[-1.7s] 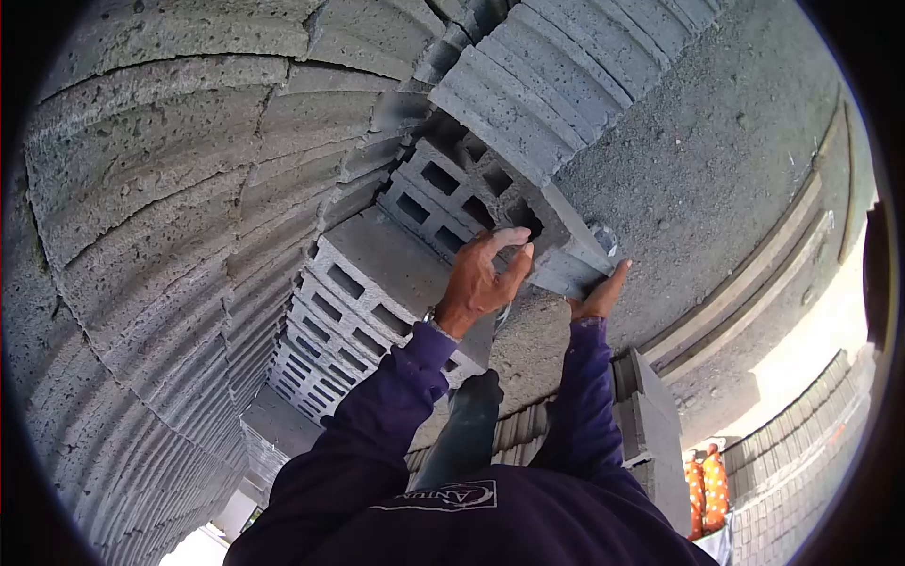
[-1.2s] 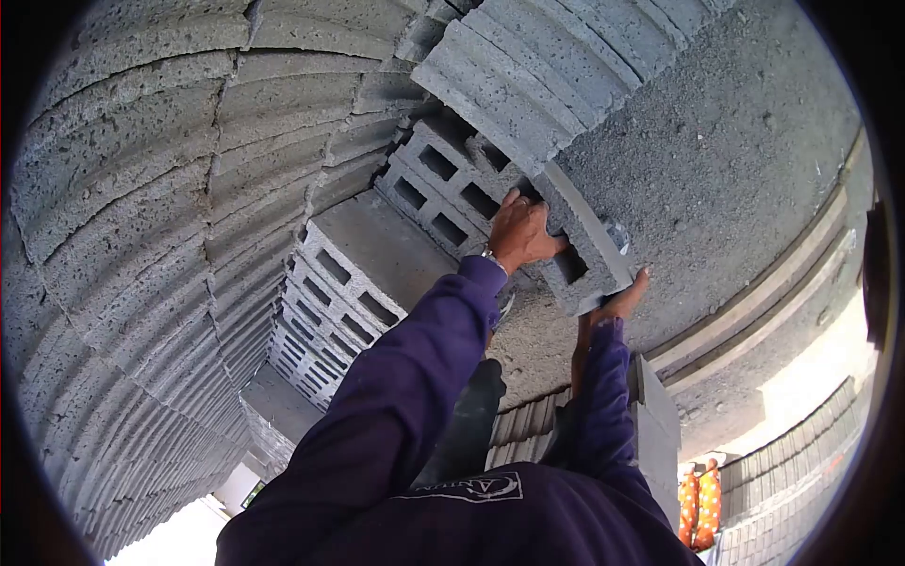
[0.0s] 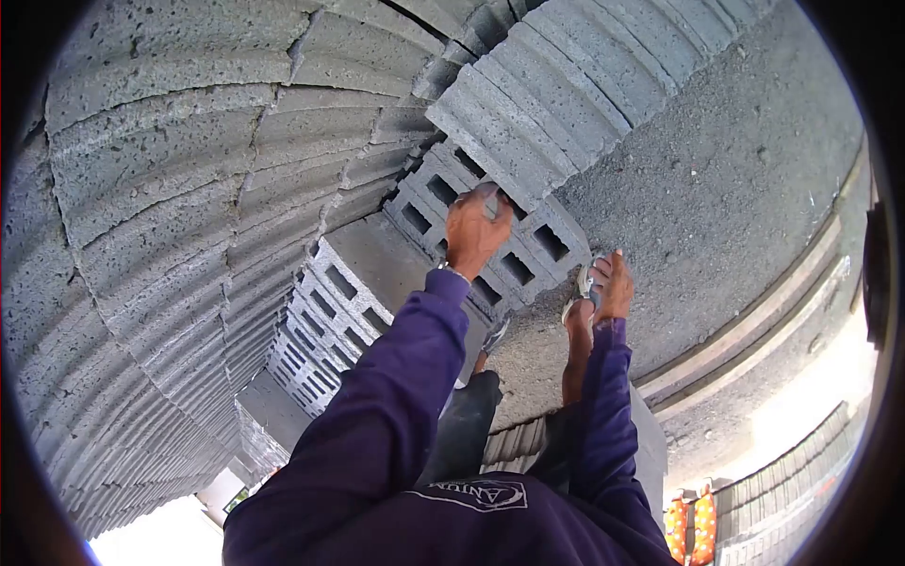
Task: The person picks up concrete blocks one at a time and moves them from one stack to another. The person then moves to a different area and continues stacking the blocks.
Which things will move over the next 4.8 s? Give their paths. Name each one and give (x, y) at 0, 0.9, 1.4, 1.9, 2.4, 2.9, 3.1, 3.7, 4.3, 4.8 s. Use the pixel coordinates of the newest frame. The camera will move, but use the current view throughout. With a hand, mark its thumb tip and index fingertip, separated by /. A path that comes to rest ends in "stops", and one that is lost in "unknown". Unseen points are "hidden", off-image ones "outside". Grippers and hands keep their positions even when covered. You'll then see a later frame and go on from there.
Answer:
gray hollow concrete block: (493, 147) (567, 205) (559, 199) (570, 206) (543, 177) (548, 180) (552, 182) (546, 171) stops
gray hollow concrete block: (523, 116) (523, 116) (523, 116) (523, 116) (523, 116) (523, 116) (523, 116) (558, 94) (605, 142) (597, 168)
left hand: (502, 202)/(494, 191) (553, 190)/(536, 162) (567, 202)/(540, 171) (598, 231)/(583, 218) (572, 196)/(555, 190) (578, 201)/(561, 174) (579, 204)/(560, 182) (523, 45)/(495, 30) (639, 164)/(603, 121) (590, 151)/(577, 131)
right hand: (623, 252)/(606, 256) (670, 256)/(648, 253) (649, 266)/(642, 268) (662, 273)/(645, 263) (633, 234)/(612, 228) (638, 249)/(622, 253) (649, 258)/(632, 263) (671, 311)/(655, 313) (711, 206)/(675, 207) (697, 216)/(678, 225)

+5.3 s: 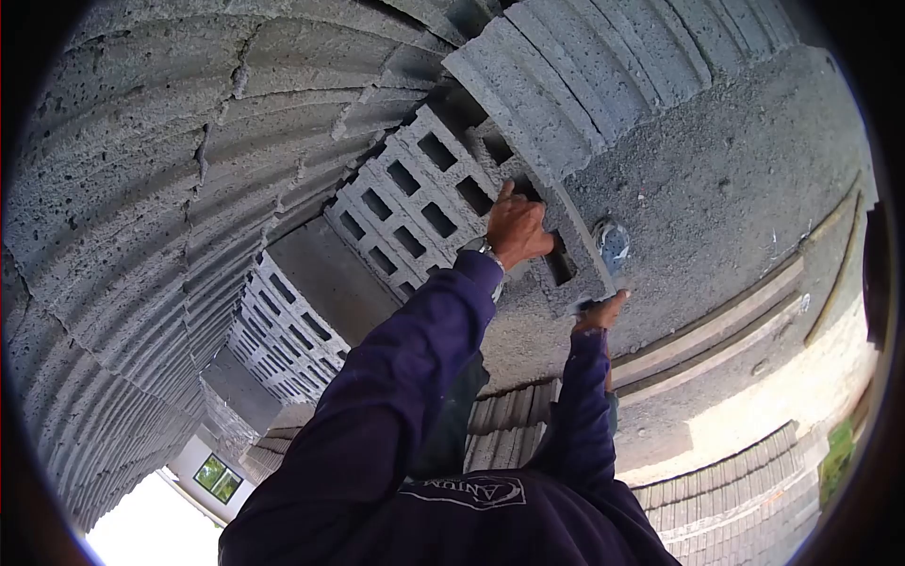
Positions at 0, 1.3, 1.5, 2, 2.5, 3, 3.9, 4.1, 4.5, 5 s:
gray hollow concrete block: (534, 205) (518, 185) (520, 181) (513, 171) stops
left hand: (539, 231)/(531, 217) (543, 203)/(529, 187) (541, 204)/(528, 187) (472, 210)/(460, 200) (484, 352)/(481, 349) (507, 412)/(513, 411) (648, 406)/(648, 403) (662, 410)/(660, 410) (647, 394)/(651, 382) (615, 256)/(630, 240)
right hand: (629, 288)/(608, 281) (621, 258)/(591, 259) (628, 264)/(601, 262) (665, 362)/(649, 362) (744, 386)/(732, 381) (846, 274)/(830, 263) unknown

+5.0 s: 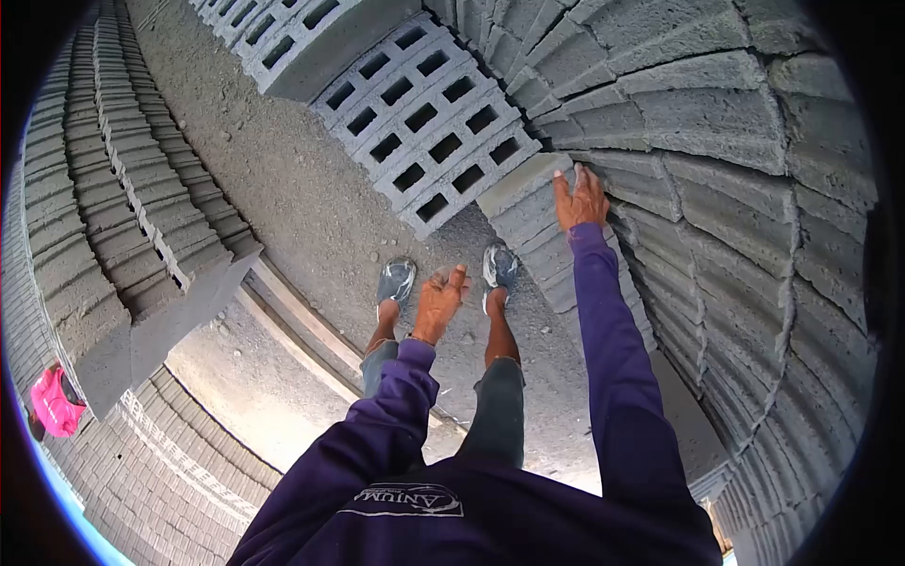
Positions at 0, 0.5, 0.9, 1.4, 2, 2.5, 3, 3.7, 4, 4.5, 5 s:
gray hollow concrete block: (527, 190) (514, 203) (470, 237) (463, 249) (454, 244) (456, 243) (476, 224) (492, 213) stops
gray hollow concrete block: (546, 219) (546, 219) (546, 219) (546, 219) (546, 219) (546, 219) (546, 219) (546, 219) (546, 219) (547, 228) (494, 268)
left hand: (464, 271)/(466, 277) (471, 222)/(477, 231) (402, 261)/(425, 267) (385, 271)/(400, 273) (452, 268)/(414, 282) (422, 283)/(412, 295) (437, 263)/(430, 263) (444, 241)/(442, 251) (437, 262)/(419, 263) (510, 253)/(508, 257) (432, 287)/(445, 284)
right hand: (558, 177)/(583, 165) (541, 180)/(568, 173) (456, 258)/(483, 231) (484, 227)/(498, 211) (489, 222)/(504, 204) (478, 226)/(487, 221) (500, 211)/(510, 207) (499, 200)/(512, 194) (536, 198)/(549, 186) (581, 197)/(602, 195) (497, 280)/(508, 269)

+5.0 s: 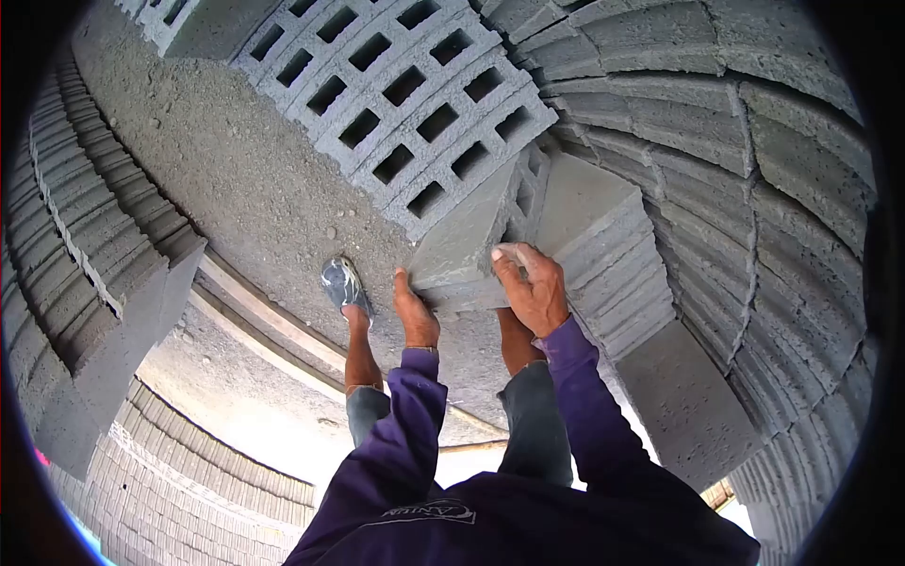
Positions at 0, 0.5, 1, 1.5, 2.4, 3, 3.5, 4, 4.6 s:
gray hollow concrete block: (484, 238) (464, 245) (466, 231) (504, 197) stops
gray hollow concrete block: (587, 209) (587, 209) (587, 209) (587, 209) (580, 219) (498, 275) (492, 272) (521, 242) (520, 234)
left hand: (403, 269)/(419, 262) (384, 287)/(399, 279) (384, 279)/(403, 266) (400, 235)/(420, 222) (454, 284)/(471, 285) (413, 303)/(431, 295) (406, 303)/(424, 292) (414, 277)/(436, 264) (420, 286)/(445, 285)
right hand: (496, 258)/(507, 241) (477, 255)/(493, 229) (464, 264)/(481, 237) (485, 222)/(500, 204) (617, 191)/(641, 186) (526, 280)/(536, 254) (499, 292)/(511, 267) (514, 264)/(529, 246) (494, 254)/(506, 241)

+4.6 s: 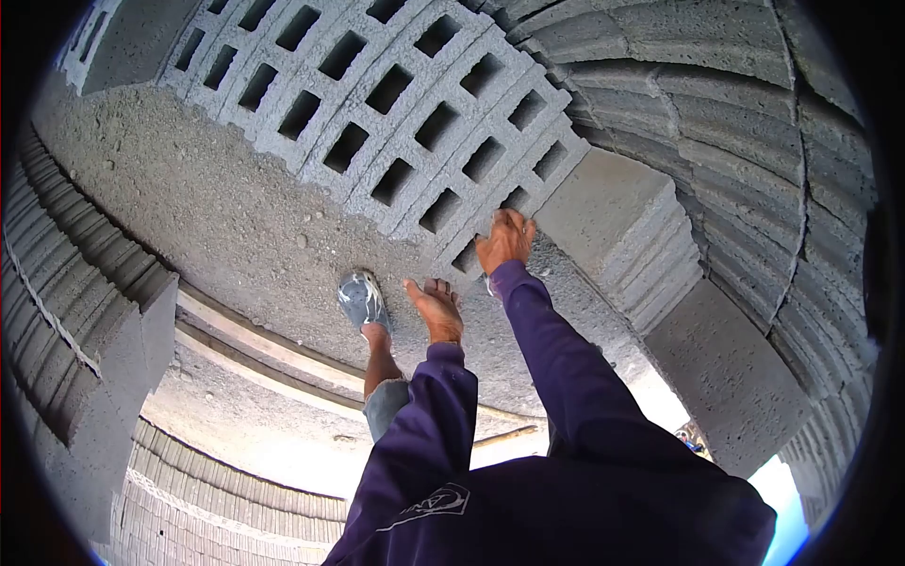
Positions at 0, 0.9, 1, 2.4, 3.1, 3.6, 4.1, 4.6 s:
gray hollow concrete block: (512, 205) (523, 190) stops
gray hollow concrete block: (605, 215) (610, 217) (606, 214) (538, 270) (541, 231) (552, 223) stops
gray hollow concrete block: (643, 260) (643, 260) (643, 260) (643, 260) (643, 260) (643, 260) (642, 252) (618, 277)
left hand: (406, 284)/(435, 278) (430, 302)/(447, 303) (445, 305)/(460, 307) (447, 325)/(463, 308) (445, 289)/(468, 276) (462, 281)/(477, 264) (506, 316)/(514, 311) (566, 300)/(575, 291)
right hand: (485, 234)/(497, 216) (665, 206)/(681, 195) (658, 194)/(675, 185) (552, 292)/(558, 273) (524, 256)/(537, 236) (529, 251)/(540, 232) (684, 227)/(697, 219) (659, 270)/(676, 259)

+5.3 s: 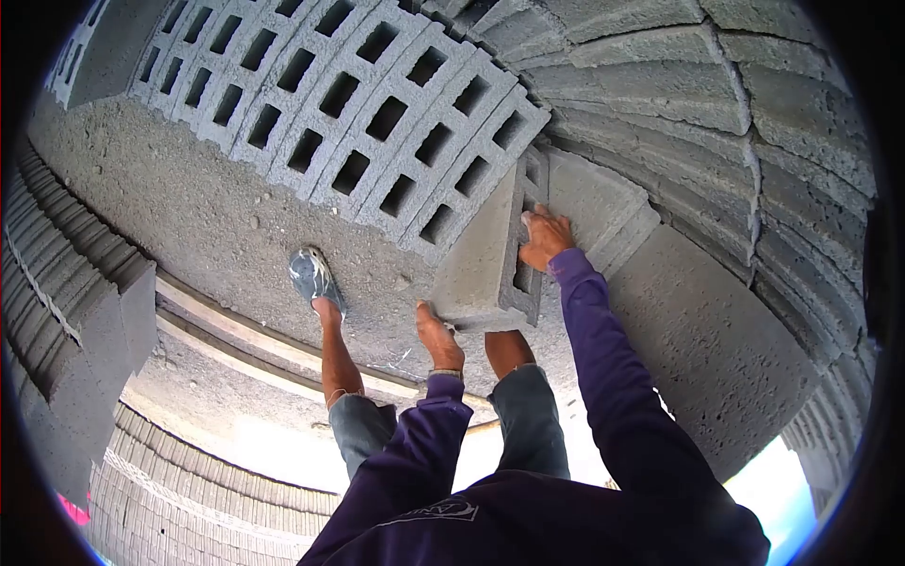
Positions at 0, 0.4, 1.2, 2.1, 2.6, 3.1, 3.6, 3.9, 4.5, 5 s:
gray hollow concrete block: (498, 243) (495, 248) (489, 244) (501, 214) (510, 203) (518, 209) stops
gray hollow concrete block: (711, 337) (711, 337) (711, 337) (711, 337) (711, 337) (711, 337) (698, 341) (685, 338) (620, 366) (611, 344)
left hand: (418, 302)/(431, 298) (422, 306)/(435, 302) (412, 308)/(430, 294) (413, 272)/(438, 261) (425, 257)/(442, 243) (429, 349)/(447, 343) (676, 461)/(669, 448) (710, 483)/(681, 446) (610, 516)/(617, 499) (576, 509)/(586, 495)
right hand: (528, 244)/(527, 215) (522, 247)/(520, 229) (492, 276)/(497, 255) (479, 241)/(491, 226) (488, 232)/(499, 213) (555, 488)/(563, 464) (822, 430)/(830, 406) (806, 423)/(819, 395) (779, 449)/(774, 436) (696, 404)/(697, 351)

